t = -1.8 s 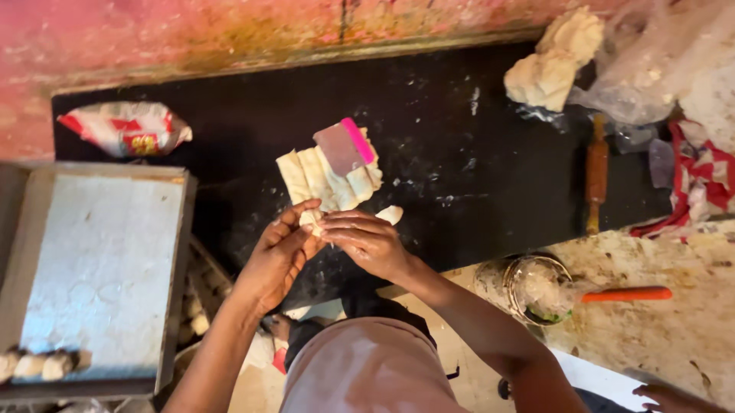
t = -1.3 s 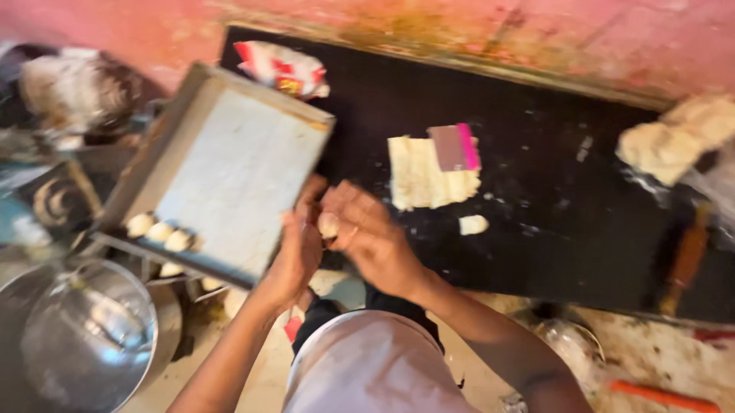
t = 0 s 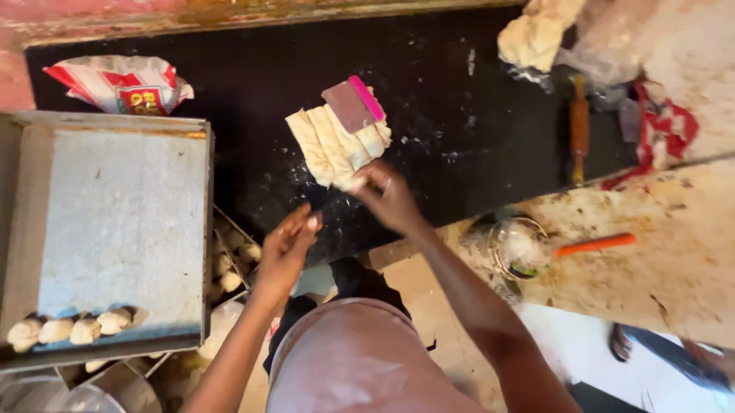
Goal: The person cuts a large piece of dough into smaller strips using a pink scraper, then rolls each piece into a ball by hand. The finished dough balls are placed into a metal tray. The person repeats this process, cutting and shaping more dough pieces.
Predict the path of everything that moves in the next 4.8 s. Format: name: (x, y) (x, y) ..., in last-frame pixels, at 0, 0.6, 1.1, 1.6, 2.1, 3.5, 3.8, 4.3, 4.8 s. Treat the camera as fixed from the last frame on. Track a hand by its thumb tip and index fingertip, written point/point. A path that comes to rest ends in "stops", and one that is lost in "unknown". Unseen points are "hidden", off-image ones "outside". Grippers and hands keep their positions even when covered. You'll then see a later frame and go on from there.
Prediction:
small dough piece: (357, 184) (285, 191) (300, 189) (288, 202) (250, 212) (120, 338) stops
long dough strip: (308, 147) (308, 147) (308, 147) (308, 147) (308, 147) (308, 147) (314, 141) (290, 191) (344, 184)
left hand: (309, 222)/(307, 208) (291, 199)/(291, 171) (307, 195)/(306, 186) (295, 206)/(288, 196) (248, 209)/(242, 196) (94, 325)/(88, 310) (283, 245)/(286, 227) (302, 213)/(288, 214) (314, 210)/(307, 202)
right hand: (358, 191)/(360, 184) (307, 207)/(292, 184) (318, 186)/(316, 181) (306, 199)/(292, 187) (304, 219)/(297, 207) (251, 194)/(253, 190) (299, 122)/(305, 110) (305, 191)/(287, 179) (357, 211)/(333, 192)

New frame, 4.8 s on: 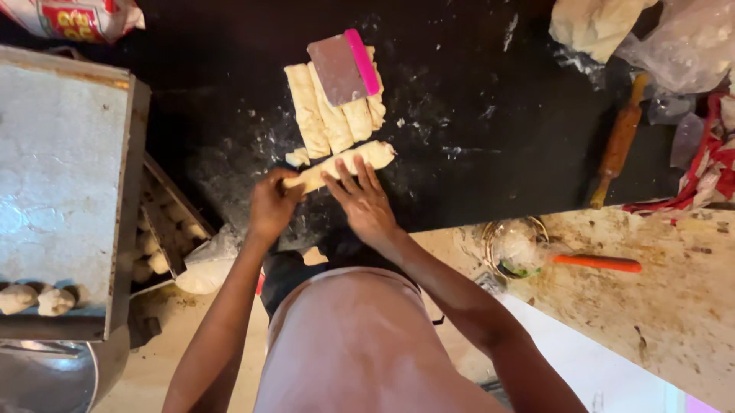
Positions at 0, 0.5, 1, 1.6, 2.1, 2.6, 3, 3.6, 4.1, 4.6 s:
pink-handled dough scraper: (343, 68) (350, 68) (287, 146) (367, 169) (343, 84) (331, 97) stops
small dough piece: hidden hidden hidden (284, 200) (292, 161) (268, 188) (232, 199) hidden hidden (60, 309)
small dough piece: hidden hidden hidden (302, 185) (302, 185) (302, 185) (302, 185) (302, 185) (302, 185) (241, 179)
left hand: (303, 189)/(296, 180) (291, 213)/(281, 175) (285, 207)/(281, 193) (285, 209)/(281, 197) (274, 167)/(282, 151) (266, 194)/(272, 171) (233, 212)/(231, 183) outside (49, 286)/(41, 247) (226, 193)/(237, 170)
right hand: (350, 199)/(327, 174) (343, 62)/(376, 4) (285, 142)/(295, 127) (361, 148)/(371, 133) (324, 129)/(316, 87) (279, 176)/(266, 158) (264, 227)/(244, 215) (58, 344)/(20, 346) (274, 220)/(268, 209) (239, 228)/(232, 200)

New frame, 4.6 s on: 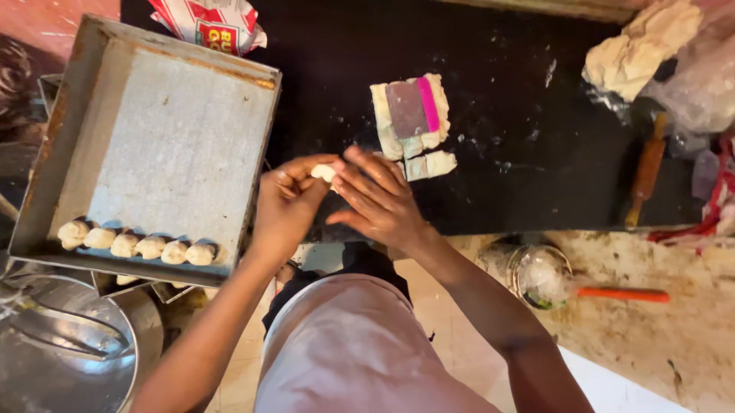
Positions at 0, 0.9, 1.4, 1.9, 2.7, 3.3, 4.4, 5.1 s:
small dough piece: (325, 173) (300, 207) (200, 264) (207, 266) stops
small dough piece: (382, 181) (382, 181) (382, 181) (397, 171) (347, 175) (351, 172) (68, 275) (66, 204)
left hand: (329, 177)/(337, 161) (291, 217)/(308, 192) (181, 270)/(191, 259) (286, 219)/(296, 201) (350, 177)/(350, 154) (348, 170)/(348, 159) outside (204, 186)/(166, 143)
right hand: (338, 206)/(340, 180) (310, 213)/(296, 192) (193, 247)/(186, 244) (400, 182)/(396, 169) (361, 174)/(353, 159) (369, 192)/(366, 184) (133, 264)/(93, 263) (418, 183)/(417, 169)

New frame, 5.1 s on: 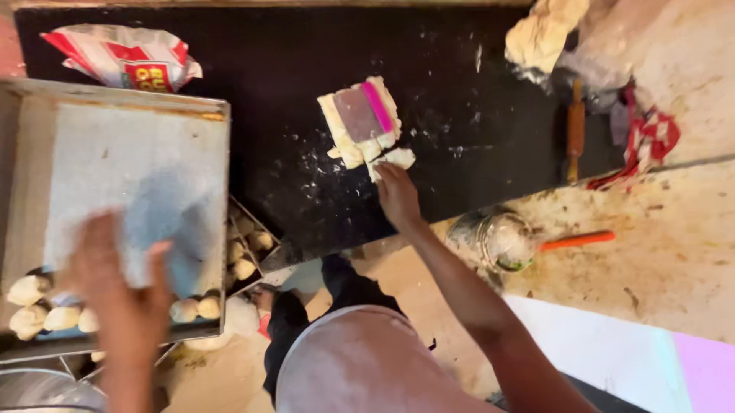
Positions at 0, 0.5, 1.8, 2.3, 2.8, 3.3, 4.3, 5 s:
pink-handled dough scraper: (362, 111) (362, 111) (362, 111) (362, 111) (362, 111) (362, 111) (299, 162) (351, 122)
small dough piece: (379, 169) (303, 186) hidden (16, 314) (31, 313) stops
small dough piece: (402, 158) (402, 158) (402, 158) (402, 158) (370, 166) (329, 187) (299, 202) (275, 194)
left hand: (167, 243)/(111, 210) (304, 193)/(302, 168) (163, 323)/(115, 274) (57, 331)/(38, 315) (310, 211)/(306, 193) (327, 196)/(322, 186) (305, 208)/(292, 197) (277, 199)/(272, 187)
right hand: (379, 177)/(375, 164) (321, 203)/(310, 176) (232, 306)/(206, 304) (132, 244)/(100, 237) (362, 177)/(367, 164) (333, 192)/(318, 179) (311, 169)/(310, 143) (316, 160)/(308, 158)

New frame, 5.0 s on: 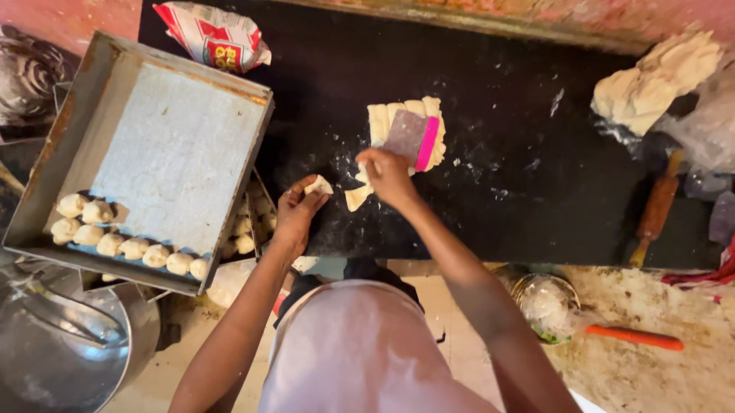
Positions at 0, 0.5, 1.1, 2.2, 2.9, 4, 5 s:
small dough piece: (318, 186) (336, 178) (326, 150) (316, 179) (195, 244) (135, 206) (135, 206)
small dough piece: (357, 197) (357, 197) (357, 197) (357, 197) (357, 197) (350, 192) (360, 175)
left hand: (318, 191)/(318, 179) (322, 181)/(326, 171) (322, 157)/(311, 133) (321, 201)/(317, 181) (215, 250)/(224, 210) (322, 204)/(324, 183) (355, 179)/(358, 169)
right hand: (365, 168)/(359, 164) (357, 179)/(358, 167) (375, 200)/(370, 178) (356, 221)/(352, 192) (215, 234)/(199, 185) (352, 199)/(353, 193) (371, 178)/(362, 154)

